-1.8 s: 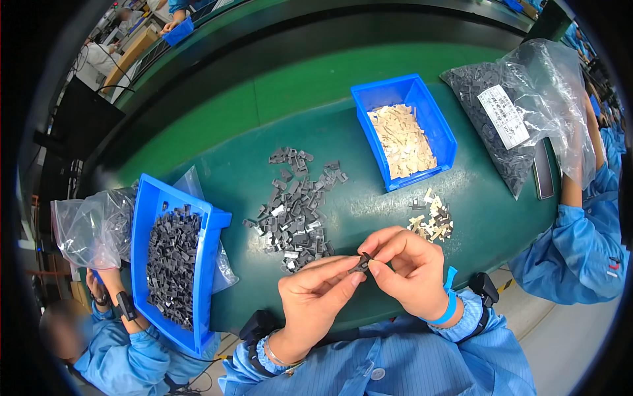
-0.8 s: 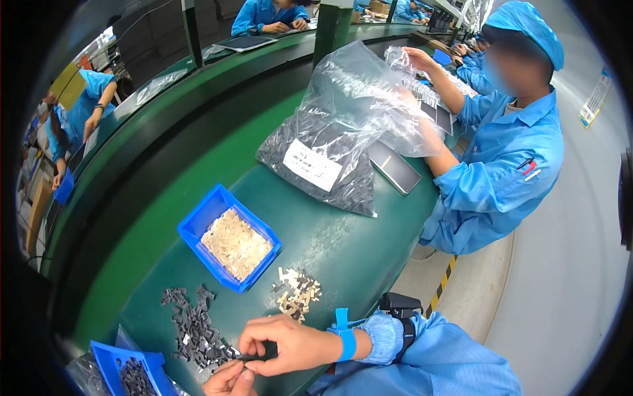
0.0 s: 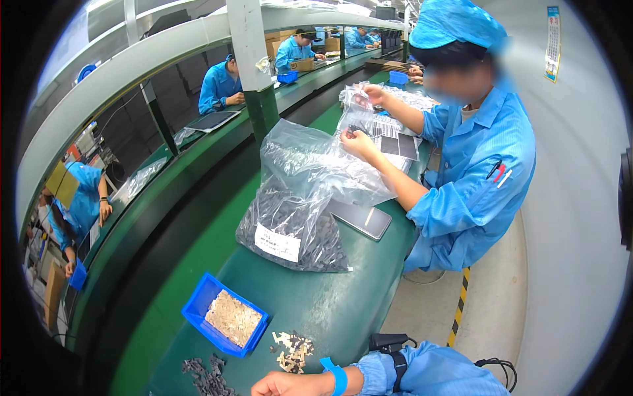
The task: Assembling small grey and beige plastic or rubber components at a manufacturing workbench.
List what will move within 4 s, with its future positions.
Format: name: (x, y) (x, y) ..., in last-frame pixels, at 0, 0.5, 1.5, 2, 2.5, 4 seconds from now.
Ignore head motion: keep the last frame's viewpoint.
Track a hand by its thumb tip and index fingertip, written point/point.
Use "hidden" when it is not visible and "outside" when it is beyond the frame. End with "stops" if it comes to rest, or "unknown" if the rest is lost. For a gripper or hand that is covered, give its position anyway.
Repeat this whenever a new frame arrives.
beige-backed black adhesive strip: hidden hidden (260, 380) (273, 377) hidden (270, 386)
left hand: outside outside outside outside outside outside/(265, 386)
right hand: outside outside outside/(284, 395) (282, 374)/(274, 371) (278, 374)/(274, 372) (276, 383)/(278, 377)

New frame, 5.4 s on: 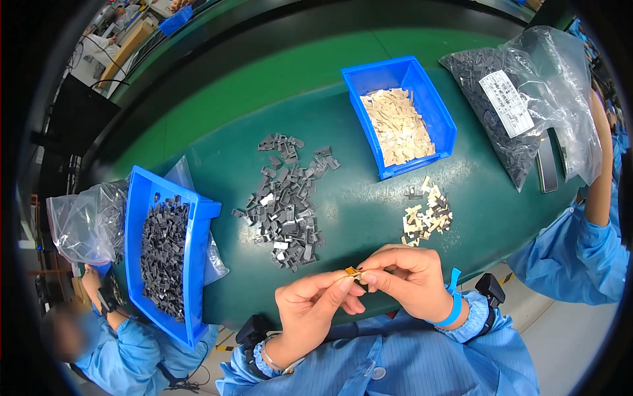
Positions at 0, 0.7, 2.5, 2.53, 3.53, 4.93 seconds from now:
beige-backed black adhesive strip: (355, 273) (354, 275) (336, 268) (339, 267) (367, 297) (371, 257)
left hand: (344, 280)/(355, 274) (345, 276)/(346, 265) (326, 275)/(331, 265) (330, 275)/(334, 265) (356, 305)/(359, 300) (346, 268)/(351, 253)
right hand: (367, 278)/(361, 271) (365, 277)/(359, 273) (456, 167)/(453, 143) (460, 170)/(459, 149) (374, 295)/(375, 292) (361, 285)/(378, 258)

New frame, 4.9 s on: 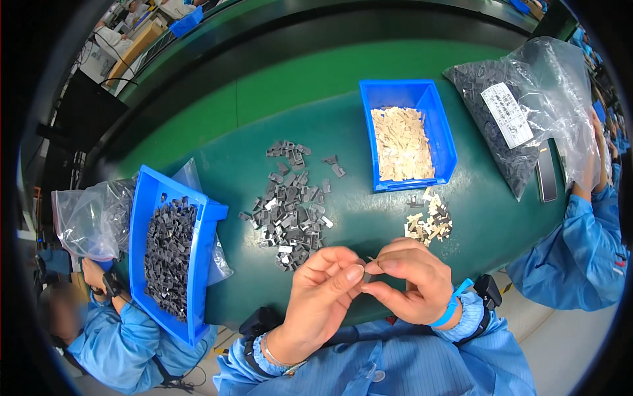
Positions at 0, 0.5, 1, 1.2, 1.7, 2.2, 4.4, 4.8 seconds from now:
small grey plastic part: (364, 275) (367, 272) (361, 267) (360, 267) (362, 269) (370, 263) (294, 282) hidden
beige-backed black adhesive strip: (374, 261) (383, 243) (371, 257) (369, 257) (367, 260) (372, 260) hidden hidden
left hand: (350, 272)/(354, 257) (360, 286)/(363, 263) (356, 279)/(356, 259) (356, 280)/(357, 260) (358, 282)/(359, 262) (362, 279)/(366, 262) (292, 299)/(296, 280) (152, 257)/(134, 240)
right hand: (363, 288)/(380, 262) (378, 276)/(383, 248) (379, 266)/(378, 260) (376, 265)/(375, 261) (371, 271)/(375, 264) (370, 272)/(381, 262) (398, 257)/(404, 245) (429, 216)/(426, 205)

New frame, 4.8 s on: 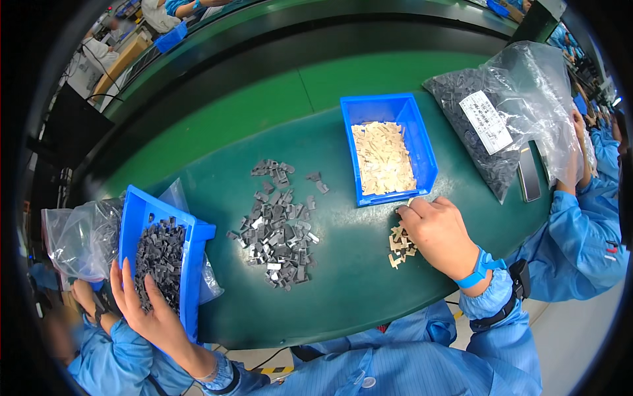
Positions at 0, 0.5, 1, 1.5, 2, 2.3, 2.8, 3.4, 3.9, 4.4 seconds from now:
beige-backed black adhesive strip: hidden hidden hidden hidden hidden hidden (375, 251) (363, 277) (351, 276) (357, 289)
left hand: (143, 279)/(124, 262) (316, 292)/(312, 276) (347, 288)/(349, 272) (353, 284)/(356, 268) (354, 281)/(357, 264) (354, 280)/(357, 264) (356, 277)/(363, 257) (354, 285)/(356, 275) (351, 288)/(354, 278) (351, 294)/(356, 288)
right hand: (412, 225)/(409, 216) (412, 227)/(413, 225) (406, 221)/(409, 216) (407, 217)/(410, 213) (407, 223)/(409, 217) (402, 227)/(405, 226) (378, 261)/(376, 253) (366, 279)/(367, 268) (366, 282)/(363, 269) (365, 286)/(362, 279)

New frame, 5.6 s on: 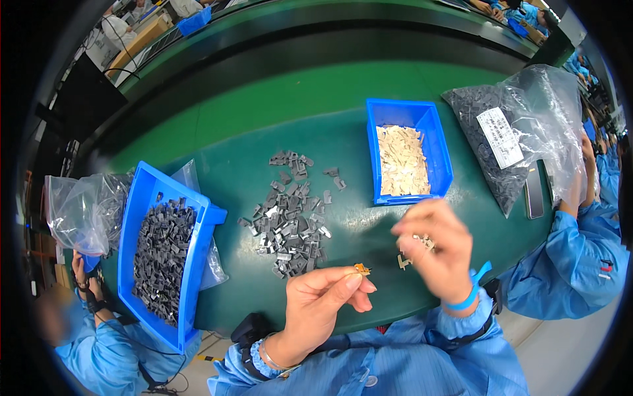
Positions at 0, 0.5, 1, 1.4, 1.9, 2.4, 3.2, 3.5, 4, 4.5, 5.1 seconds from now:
small grey plastic part: (327, 196) (327, 196) (327, 196) (327, 196) (327, 196) (327, 196) (327, 196) (336, 210) (355, 239) (378, 277) (363, 278)
beige-backed black adhesive strip: (362, 269) (364, 271) (354, 267) (356, 272) (328, 270) (351, 286) (383, 254) (388, 256) (397, 260) (407, 265) (381, 268)
left hand: (352, 277)/(365, 275) (359, 284)/(362, 266) (347, 274)/(349, 265) (351, 280)/(353, 268) (322, 279)/(322, 267) (332, 298)/(343, 295) (352, 276)/(344, 243) (343, 206)/(331, 199) (339, 206)/(341, 193) (365, 277)/(372, 266) (358, 290)/(359, 269)
right hand: (404, 239)/(405, 228) (376, 273)/(376, 265) (373, 275)/(374, 267) (360, 280)/(361, 271) (418, 215)/(420, 212) (406, 238)/(405, 234) (389, 255)/(392, 252) (412, 243)/(414, 244) (410, 241)/(415, 241) (381, 288)/(404, 255) (380, 282)/(383, 270)

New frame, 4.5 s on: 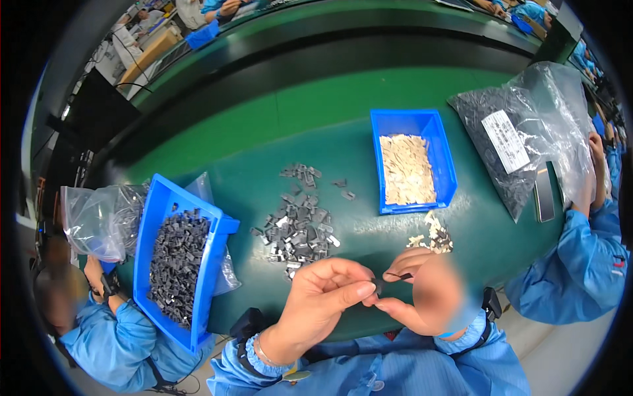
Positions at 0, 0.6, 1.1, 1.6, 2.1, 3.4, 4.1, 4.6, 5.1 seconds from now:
small grey plastic part: (377, 287) (363, 288) (362, 290) (362, 292) (363, 294) (364, 301) (363, 305) (332, 318) hidden
beige-backed black adhesive strip: (404, 276) (380, 278) (373, 278) (373, 280) (372, 283) hidden hidden hidden hidden
left hand: (364, 288)/(370, 277) (359, 299)/(360, 279) (360, 300)/(360, 278) (362, 302)/(365, 280) (363, 304)/(365, 283) (370, 305)/(367, 273) (347, 300)/(359, 291) (310, 318)/(320, 307) (159, 267)/(143, 251)
right hand: (379, 298)/(400, 267) (379, 292)/(382, 281) (375, 289)/(380, 284) (374, 290)/(379, 286) (373, 294)/(380, 288) (369, 300)/(375, 297) (360, 311)/(372, 300) (394, 293)/(402, 283) (422, 251)/(420, 240)

